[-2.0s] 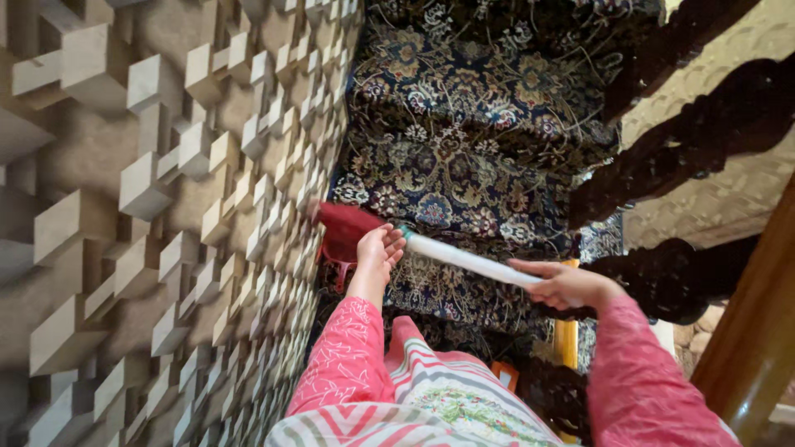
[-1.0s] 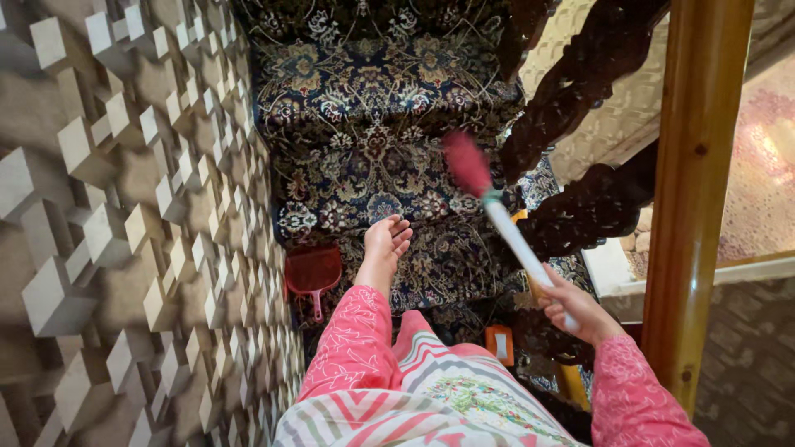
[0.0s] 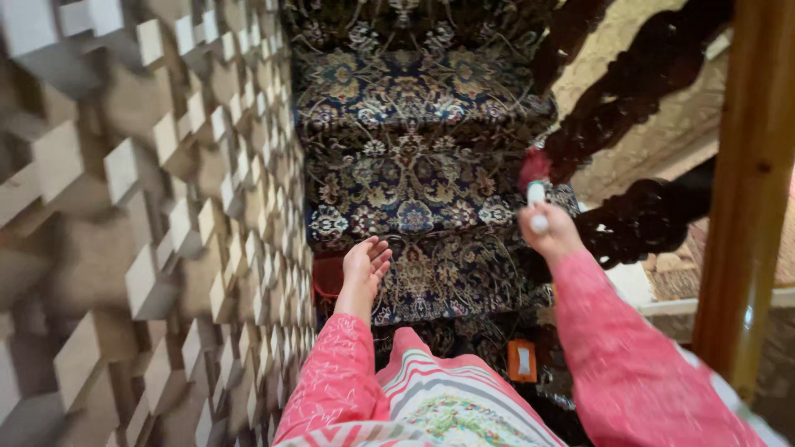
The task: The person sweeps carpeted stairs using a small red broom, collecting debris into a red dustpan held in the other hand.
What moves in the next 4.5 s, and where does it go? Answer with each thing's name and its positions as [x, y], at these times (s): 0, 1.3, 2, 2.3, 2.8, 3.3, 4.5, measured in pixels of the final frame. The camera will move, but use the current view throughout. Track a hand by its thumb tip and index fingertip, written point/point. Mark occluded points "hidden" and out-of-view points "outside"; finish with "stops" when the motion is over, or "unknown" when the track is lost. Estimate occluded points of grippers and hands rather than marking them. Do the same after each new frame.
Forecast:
small red broom with white handle: [535, 191] [399, 236] [398, 243] [420, 212] [480, 214] [452, 244] [354, 238]
left hand: [368, 243]/[374, 239] [362, 239]/[369, 234] [366, 239]/[373, 234] [372, 237]/[378, 232] [396, 231]/[403, 226] [388, 236]/[395, 231] [347, 245]/[354, 241]
right hand: [535, 198]/[538, 205] [512, 237]/[490, 222] [521, 254]/[495, 233] [484, 256]/[472, 238] [594, 275]/[582, 254] [489, 319]/[492, 288] [425, 289]/[413, 259]

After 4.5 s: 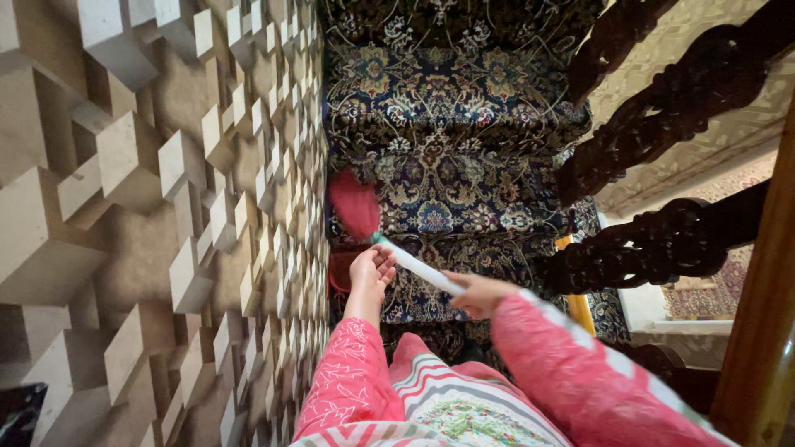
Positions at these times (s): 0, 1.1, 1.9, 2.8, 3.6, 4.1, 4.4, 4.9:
small red broom with white handle: [383, 245] [400, 134] [436, 96] [516, 202] [451, 187] [583, 89] [467, 82] [380, 88]
left hand: [371, 251]/[379, 246] [358, 234]/[365, 230] [360, 228]/[365, 223] [399, 214]/[406, 211] [400, 223]/[406, 220] [401, 225]/[406, 219] [397, 229]/[400, 224] [397, 228]/[398, 222]
right hand: [454, 306]/[442, 272] [459, 201]/[456, 178] [423, 163]/[430, 152] [565, 308]/[571, 282] [576, 231]/[565, 204] [547, 78]/[530, 64] [468, 12]/[453, 8] [454, 59]/[439, 57]

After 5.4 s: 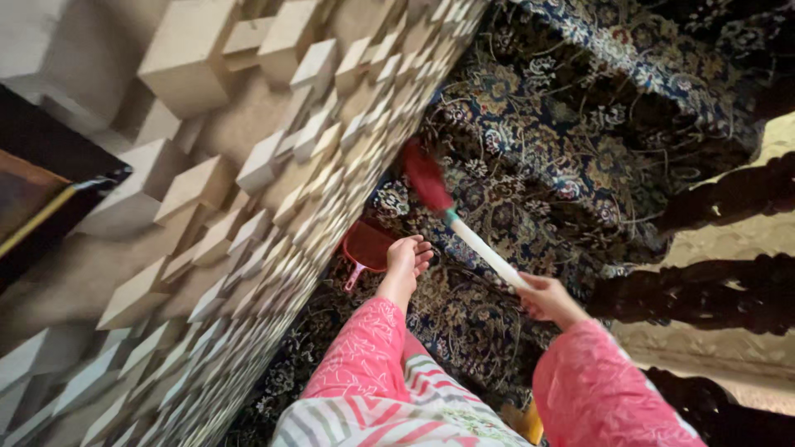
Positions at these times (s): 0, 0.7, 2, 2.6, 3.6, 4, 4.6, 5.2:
small red broom with white handle: [453, 221] [448, 232] [450, 269] [502, 343] [508, 329] [442, 252] [466, 257] [395, 314]
left hand: [413, 241]/[420, 238] [403, 253]/[410, 248] [400, 249]/[408, 245] [393, 256]/[401, 256] [384, 278]/[389, 275] [387, 281]/[394, 278] [334, 285]/[339, 282] [399, 287]/[399, 304]
right hand: [518, 290]/[517, 273] [601, 283]/[585, 262] [562, 350]/[550, 331] [478, 408]/[481, 398] [451, 403]/[463, 390] [438, 377]/[456, 348] [417, 321]/[428, 313] outside

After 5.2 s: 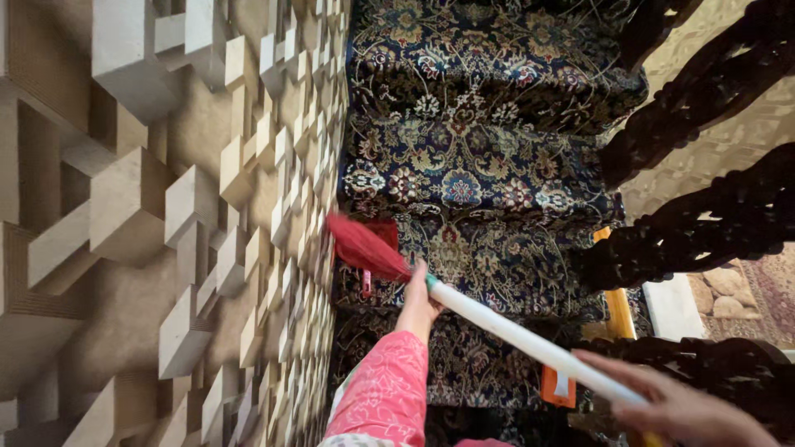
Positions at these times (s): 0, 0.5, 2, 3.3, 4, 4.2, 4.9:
small red broom with white handle: [435, 288] [510, 348] [542, 363] [532, 369] [525, 349] [522, 344] [597, 339]
red dustpan: [371, 242] [371, 242] [376, 252] [385, 346] [392, 358] stops
left hand: [421, 261]/[432, 276] [523, 342]/[513, 341] [382, 316]/[383, 312] [376, 406]/[377, 402] [527, 354]/[529, 355] [530, 340]/[527, 342] [533, 355]/[527, 350]
right hand: [612, 409]/[588, 364] [531, 407]/[534, 371] [549, 409]/[558, 381] [541, 416]/[545, 389] [544, 412]/[545, 377] [567, 442]/[573, 404] [613, 415]/[614, 378]

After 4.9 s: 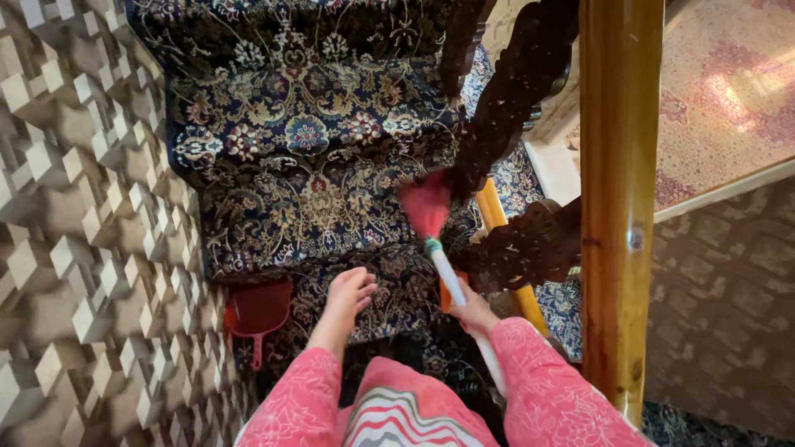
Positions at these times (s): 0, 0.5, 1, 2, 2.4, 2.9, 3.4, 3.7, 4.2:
small red broom with white handle: [435, 250] [439, 240] [457, 233] [442, 169] [400, 210] [439, 221] [412, 251] [466, 233] [419, 253]
left hand: [361, 271]/[364, 270] [361, 279]/[363, 281] [378, 261]/[383, 261] [350, 247]/[355, 246] [265, 262]/[273, 262] [301, 251]/[308, 252] [340, 241]/[346, 241] [342, 245]/[348, 246] [343, 253]/[348, 251]
right hand: [449, 310]/[452, 280] [464, 299]/[467, 263] [474, 293]/[480, 261] [421, 274]/[454, 239] [393, 221]/[400, 232] [440, 280]/[445, 261] [437, 320]/[444, 282] [466, 299]/[476, 272] [468, 320]/[465, 281]

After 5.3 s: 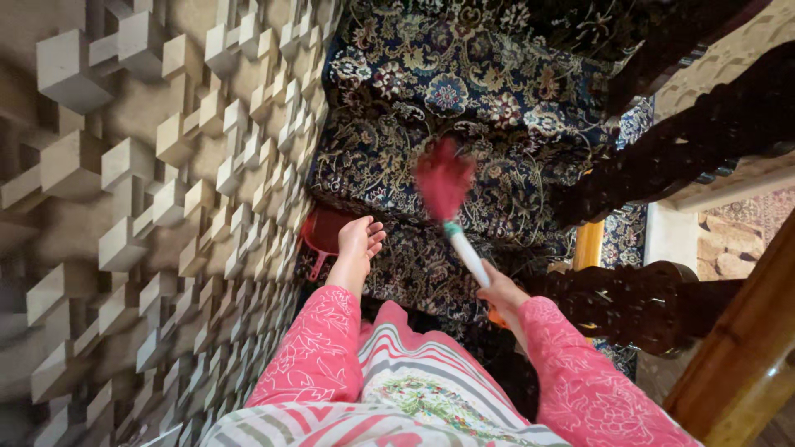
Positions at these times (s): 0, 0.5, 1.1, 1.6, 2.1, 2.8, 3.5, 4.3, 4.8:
small red broom with white handle: [453, 232] [435, 209] [395, 196] [385, 171] [394, 162] [457, 193] [447, 181] [427, 153] [392, 189]
left hand: [367, 218]/[372, 217] [346, 220]/[351, 219] [321, 213]/[326, 212] [307, 221]/[313, 219] [313, 223]/[317, 222] [353, 216]/[356, 214] [348, 220]/[351, 219] [320, 240]/[323, 237] [300, 255]/[303, 253]
right hand: [478, 294]/[484, 257] [461, 267]/[462, 231] [457, 242]/[444, 205] [448, 207]/[428, 177] [451, 199]/[435, 170] [538, 242]/[517, 201] [528, 235]/[511, 192] [518, 189]/[494, 152] [471, 214]/[446, 184]

